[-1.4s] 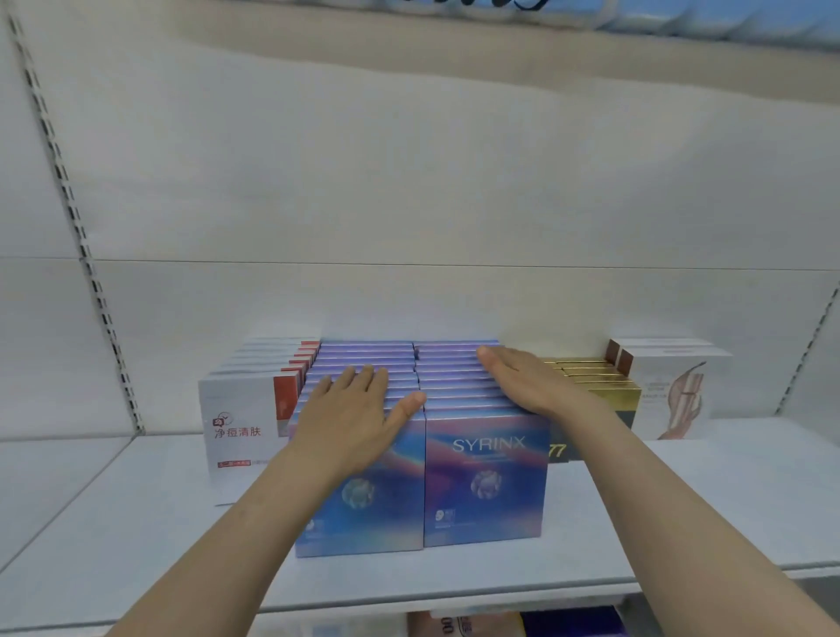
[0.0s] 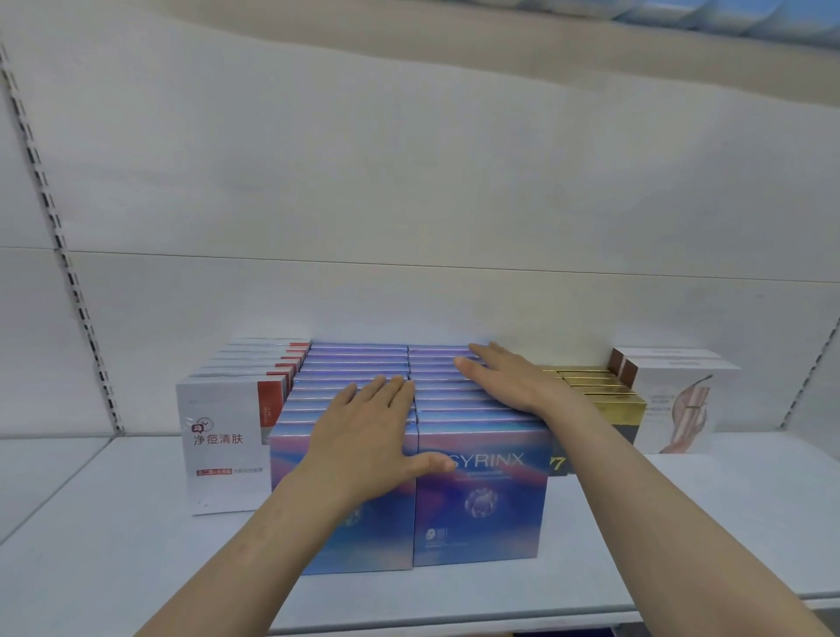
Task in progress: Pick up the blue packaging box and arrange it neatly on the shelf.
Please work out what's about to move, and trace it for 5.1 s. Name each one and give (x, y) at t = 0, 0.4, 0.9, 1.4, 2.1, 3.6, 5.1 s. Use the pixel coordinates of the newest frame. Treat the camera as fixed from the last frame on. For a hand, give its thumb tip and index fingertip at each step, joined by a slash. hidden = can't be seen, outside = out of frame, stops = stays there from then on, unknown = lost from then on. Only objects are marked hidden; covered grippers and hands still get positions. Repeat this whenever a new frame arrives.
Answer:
left hand: (453, 457)/(413, 373) (453, 460)/(413, 374) (402, 489)/(392, 382) (359, 455)/(328, 352) (228, 408)/(216, 351) (549, 370)/(534, 302) (645, 397)/(607, 359)
right hand: (453, 359)/(469, 344) (463, 360)/(473, 347) (447, 479)/(442, 388) (396, 426)/(416, 363) (257, 396)/(286, 353) (587, 343)/(573, 292) (665, 366)/(659, 326)

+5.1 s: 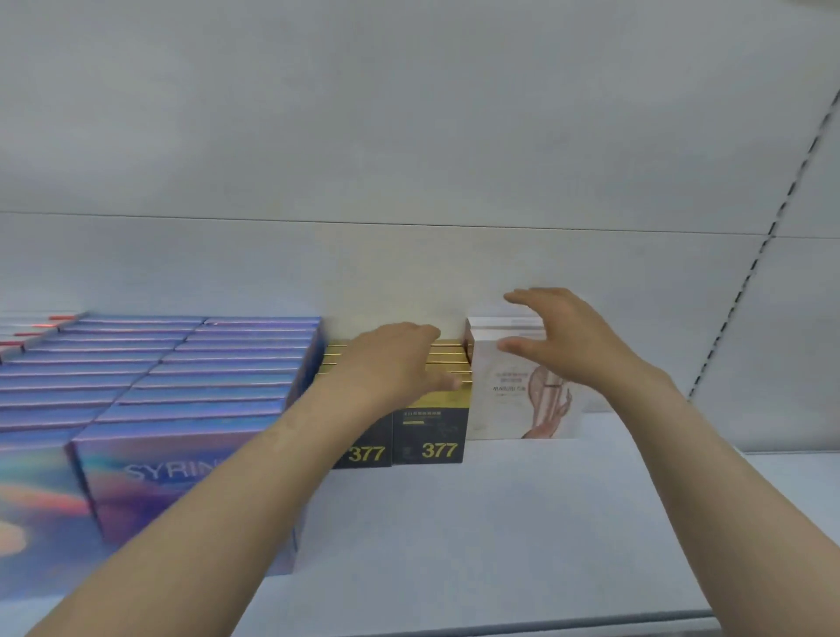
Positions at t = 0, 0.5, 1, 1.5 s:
left hand: (459, 378)/(437, 331) (454, 395)/(435, 341) stops
right hand: (500, 339)/(506, 290) (536, 359)/(538, 317) stops

